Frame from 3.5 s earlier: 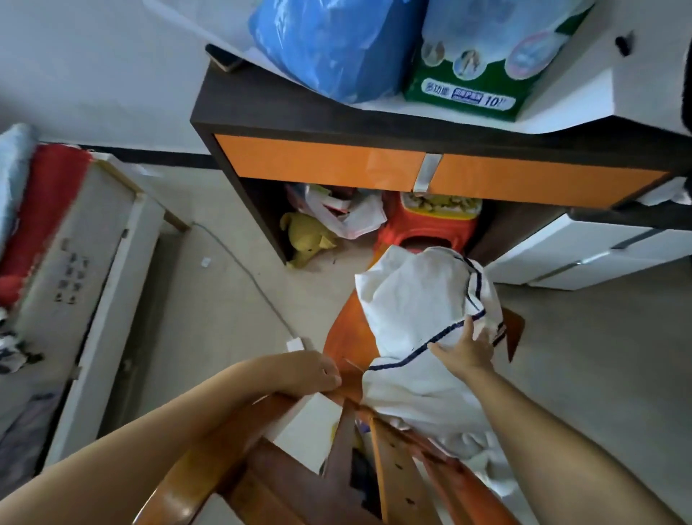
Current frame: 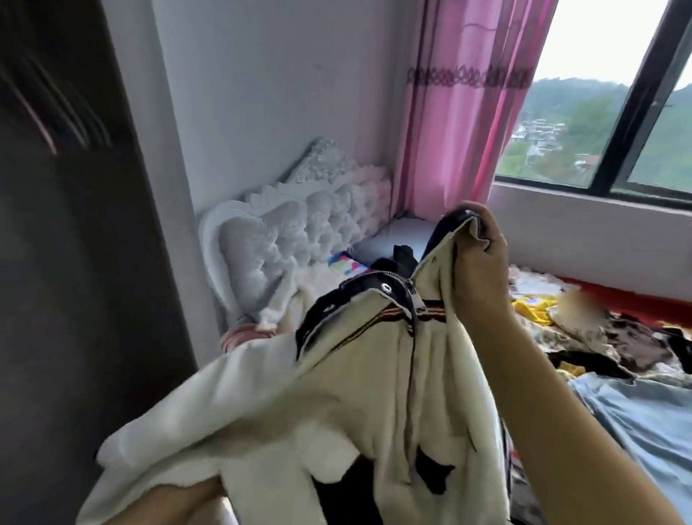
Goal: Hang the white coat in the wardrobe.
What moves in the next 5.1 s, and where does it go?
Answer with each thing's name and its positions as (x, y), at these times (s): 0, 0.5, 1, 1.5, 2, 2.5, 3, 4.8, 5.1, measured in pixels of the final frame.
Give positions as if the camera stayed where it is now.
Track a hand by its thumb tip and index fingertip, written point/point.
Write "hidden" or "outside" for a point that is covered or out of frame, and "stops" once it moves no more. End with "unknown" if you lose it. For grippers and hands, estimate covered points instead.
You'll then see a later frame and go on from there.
white coat with navy collar and stripes: (368, 401) (358, 474) (260, 479) (23, 437) outside outside outside hidden hidden
pink wire hanger: (35, 114) (35, 114) (35, 114) (35, 114) (18, 99) (15, 91) outside hidden hidden
right hand: (456, 227)/(446, 214) (372, 301)/(345, 279) (290, 370)/(257, 365) (94, 282)/(82, 281) outside (2, 73)/(13, 79) outside unknown

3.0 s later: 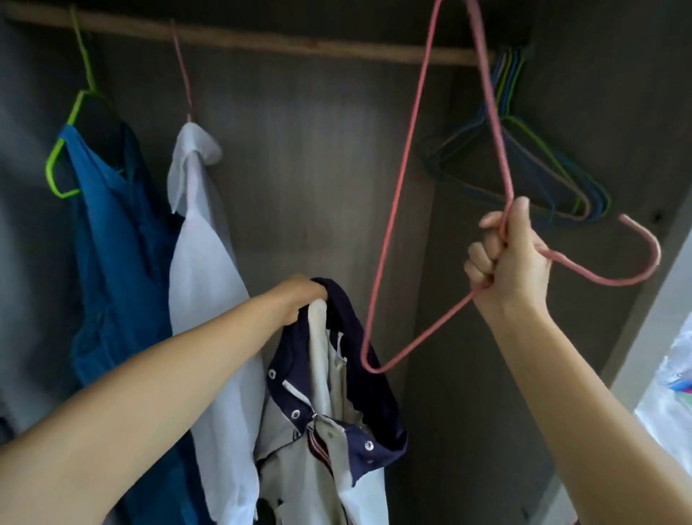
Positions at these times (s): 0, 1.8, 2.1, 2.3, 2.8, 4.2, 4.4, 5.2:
white coat with navy collar and stripes: (324, 422) hidden hidden hidden (387, 473) (318, 255) (302, 246) (235, 207)
pink wire hanger: (454, 206) hidden hidden hidden (437, 459) (321, 157) (305, 146) (251, 109)

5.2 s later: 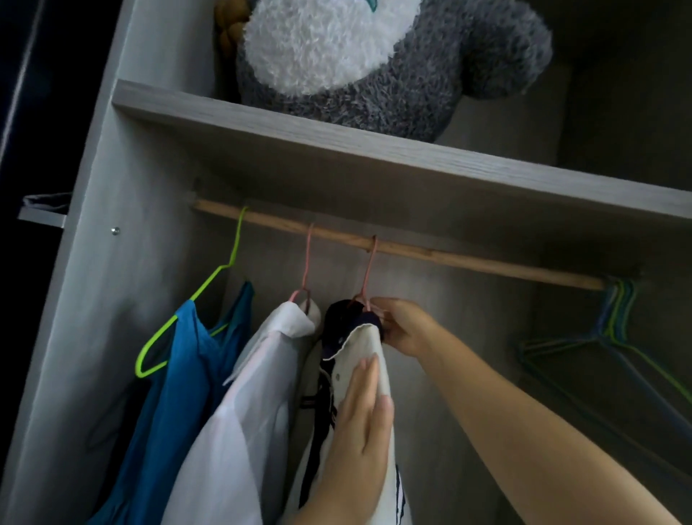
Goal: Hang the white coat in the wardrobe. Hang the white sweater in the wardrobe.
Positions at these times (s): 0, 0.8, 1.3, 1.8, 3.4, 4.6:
white coat with navy collar and stripes: (346, 417) outside stops
left hand: (387, 394)/(375, 349) outside unknown
right hand: (371, 306)/(363, 306) outside unknown

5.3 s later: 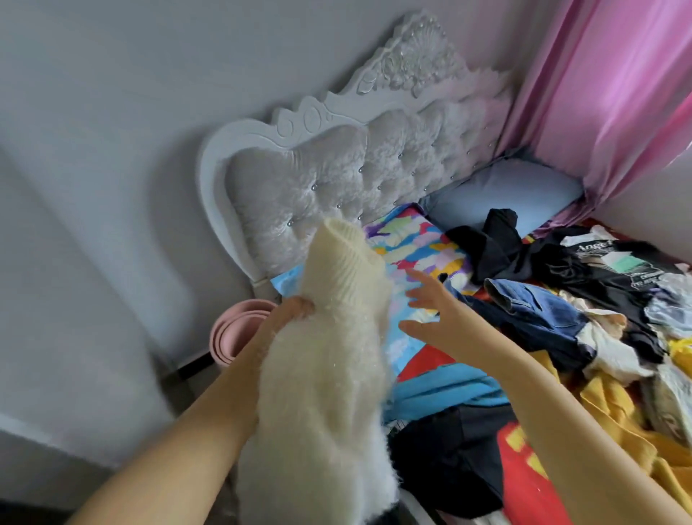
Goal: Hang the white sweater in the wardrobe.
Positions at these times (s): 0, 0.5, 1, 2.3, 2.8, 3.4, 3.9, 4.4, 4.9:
fluffy white sweater: (366, 362) (336, 491) outside hidden hidden outside hidden hidden hidden

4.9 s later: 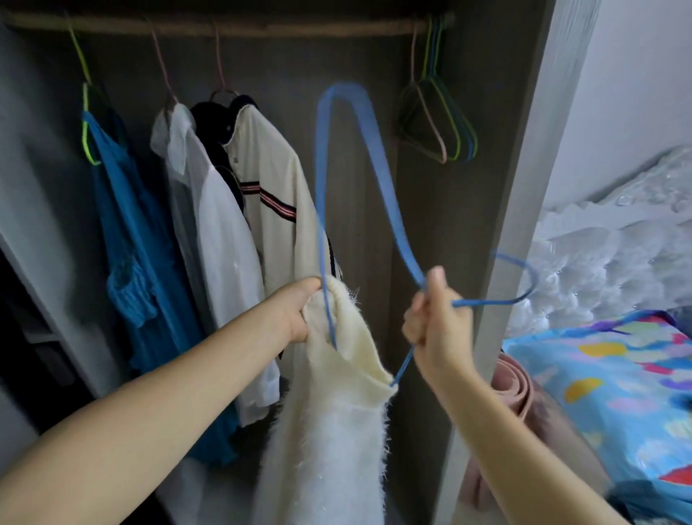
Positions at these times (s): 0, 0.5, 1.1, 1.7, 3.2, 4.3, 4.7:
fluffy white sweater: (330, 422) (367, 389) (426, 427) (433, 436) (310, 165) (316, 248) (316, 248)
blue wire hanger: (378, 254) (369, 276) (461, 349) (441, 331) (292, 70) (268, 84) hidden
left hand: (331, 290)/(337, 301) (323, 234)/(336, 248) (360, 286)/(354, 284) (382, 309)/(382, 308) (245, 142)/(214, 136) (331, 192)/(331, 163) (489, 303)/(496, 275)
right hand: (438, 264)/(425, 308) (405, 296)/(379, 274) (453, 360)/(431, 367) (429, 324)/(409, 327) (297, 56)/(286, 58) (351, 147)/(351, 130) (512, 304)/(506, 280)

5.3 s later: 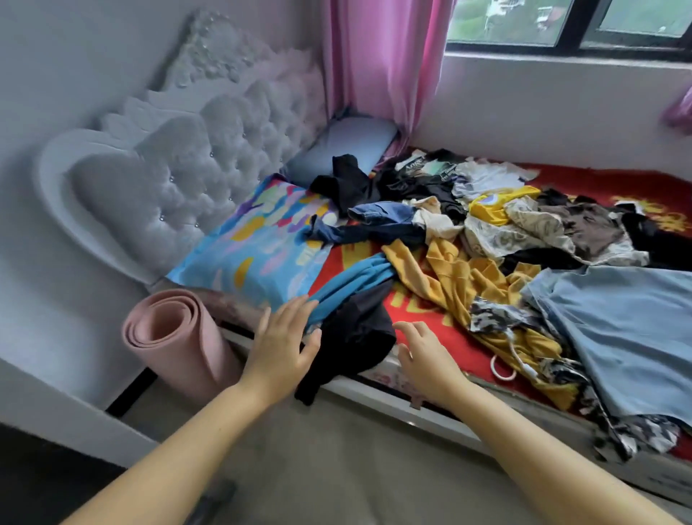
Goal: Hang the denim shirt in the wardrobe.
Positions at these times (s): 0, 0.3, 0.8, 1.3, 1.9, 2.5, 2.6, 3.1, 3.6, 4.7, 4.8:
light blue denim shirt: (622, 336) (622, 336) (622, 336) (622, 336) (674, 333) (600, 249) (576, 238) (513, 273) (341, 426) outside outside
left hand: (321, 327)/(316, 298) (429, 312)/(427, 288) (513, 287)/(516, 273) (527, 306)/(548, 294) (555, 290)/(557, 293) (575, 175)/(566, 185) (563, 164)/(558, 173) (454, 228)/(443, 178) (263, 342)/(288, 295) unknown
right hand: (401, 342)/(393, 320) (484, 340)/(477, 320) (569, 334)/(565, 329) (576, 339)/(578, 336) (615, 333)/(604, 334) (622, 193)/(633, 169) (597, 190)/(611, 157) (533, 183)/(516, 178) (367, 314)/(364, 319) outside outside

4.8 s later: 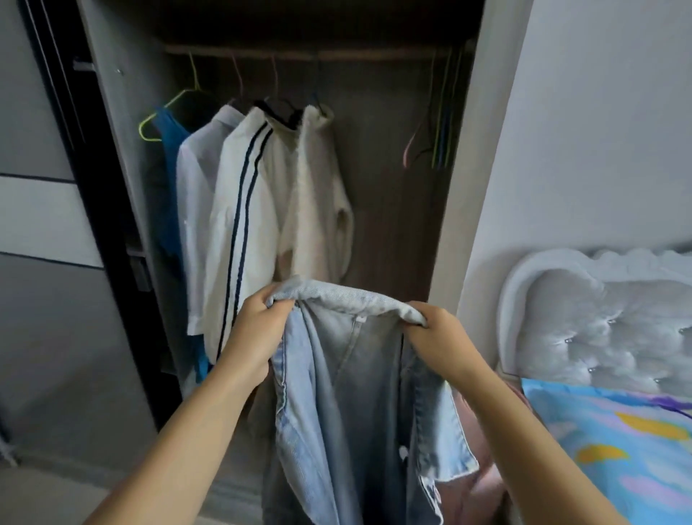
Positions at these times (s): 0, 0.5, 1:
light blue denim shirt: (357, 406) (277, 270) (251, 219)
left hand: (287, 291)/(307, 289) (275, 197)/(277, 206) (276, 170)/(281, 176)
right hand: (412, 322)/(393, 322) (361, 244)/(357, 250) (406, 115)/(421, 107)

